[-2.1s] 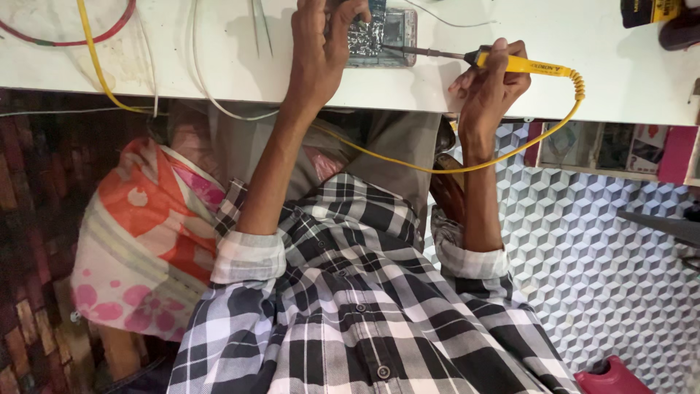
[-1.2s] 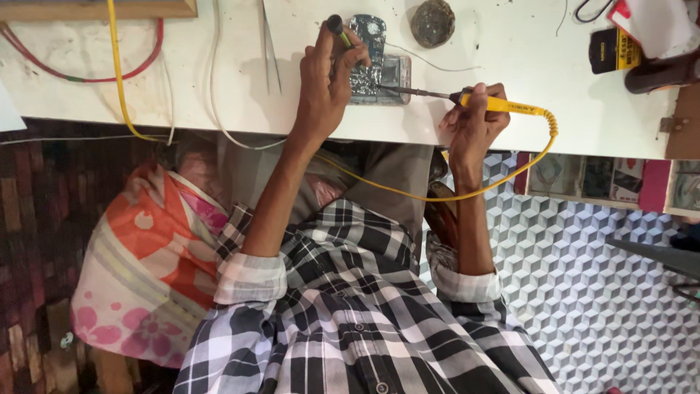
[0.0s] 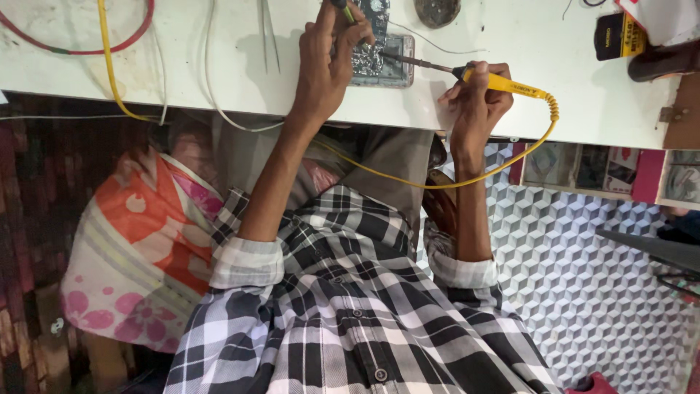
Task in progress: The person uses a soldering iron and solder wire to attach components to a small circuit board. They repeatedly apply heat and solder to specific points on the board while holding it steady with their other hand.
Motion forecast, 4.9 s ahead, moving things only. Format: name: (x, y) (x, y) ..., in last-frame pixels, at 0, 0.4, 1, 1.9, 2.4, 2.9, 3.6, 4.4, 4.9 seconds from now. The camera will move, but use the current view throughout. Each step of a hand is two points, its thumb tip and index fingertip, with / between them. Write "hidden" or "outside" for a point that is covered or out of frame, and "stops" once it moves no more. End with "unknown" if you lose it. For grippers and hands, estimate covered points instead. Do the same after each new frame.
yellow soldering iron: (472, 76) (476, 78) (493, 77) (474, 81) (472, 66) (477, 78) (476, 81) (470, 83) (467, 84)
green and black screwdriver: (348, 13) (329, 12) (340, 8) (354, 18) (359, 18) (350, 11) (347, 8) (348, 1) outside
left hand: (363, 24)/(364, 5) (346, 19)/(350, 10) (350, 16)/outside (360, 20)/outside (366, 28)/(371, 12) (358, 21)/(361, 8) (356, 18)/(358, 5) (355, 11)/outside (352, 8)/outside
right hand: (484, 65)/(472, 74) (487, 65)/(478, 79) (514, 74)/(502, 74) (483, 66)/(478, 78) (479, 54)/(477, 68) (489, 64)/(479, 82) (485, 66)/(479, 85) (481, 69)/(472, 86) (475, 70)/(471, 82)

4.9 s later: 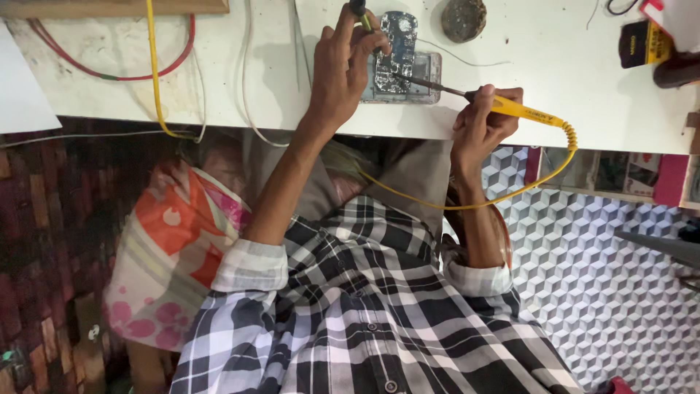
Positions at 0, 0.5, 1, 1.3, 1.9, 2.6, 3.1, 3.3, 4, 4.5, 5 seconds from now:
yellow soldering iron: (485, 101) (479, 92) (489, 95) (486, 92) (483, 95) (478, 90) (528, 87) (529, 89) (508, 80) (512, 68) (510, 107)
green and black screwdriver: (365, 21) (365, 23) (359, 21) (360, 19) (359, 24) (364, 30) (347, 16) (342, 12) (354, 5) outside outside
left hand: (370, 32)/(374, 10) (379, 28)/(378, 18) (374, 30)/(372, 9) (372, 32)/(370, 4) (374, 31)/(373, 16) (379, 38)/(378, 22) (364, 24)/(360, 12) (357, 21)/(356, 11) (354, 14)/outside (359, 2)/outside outside
right hand: (492, 87)/(488, 99) (489, 77)/(482, 94) (499, 82)/(488, 97) (495, 79)/(486, 94) (492, 80)/(484, 96) (484, 73)/(478, 91) (566, 90)/(526, 109) (556, 100)/(539, 94) (522, 74)/(508, 71) (527, 67)/(514, 57) (499, 114)/(508, 90)

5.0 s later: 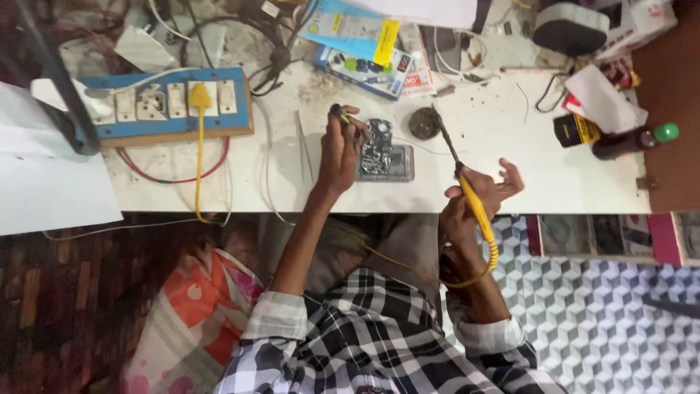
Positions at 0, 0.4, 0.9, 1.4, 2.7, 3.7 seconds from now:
yellow soldering iron: (464, 181) (494, 194) (486, 158) (469, 153) (456, 150) (450, 138)
green and black screwdriver: (345, 118) (362, 123) (353, 122) (362, 129) (373, 138) (377, 135)
round flux tin: (424, 123) (424, 123) (424, 123) (418, 130) (399, 133) (399, 133)
left hand: (352, 121)/(357, 111) (362, 127)/(370, 118) (359, 125)/(364, 115) (359, 142)/(372, 124) (365, 152)/(377, 137) (366, 149)/(379, 136)
right hand: (457, 186)/(461, 170) (469, 203)/(492, 184) (486, 156)/(486, 150) (470, 147)/(468, 149) (453, 143)/(450, 143) (444, 127)/(444, 135)

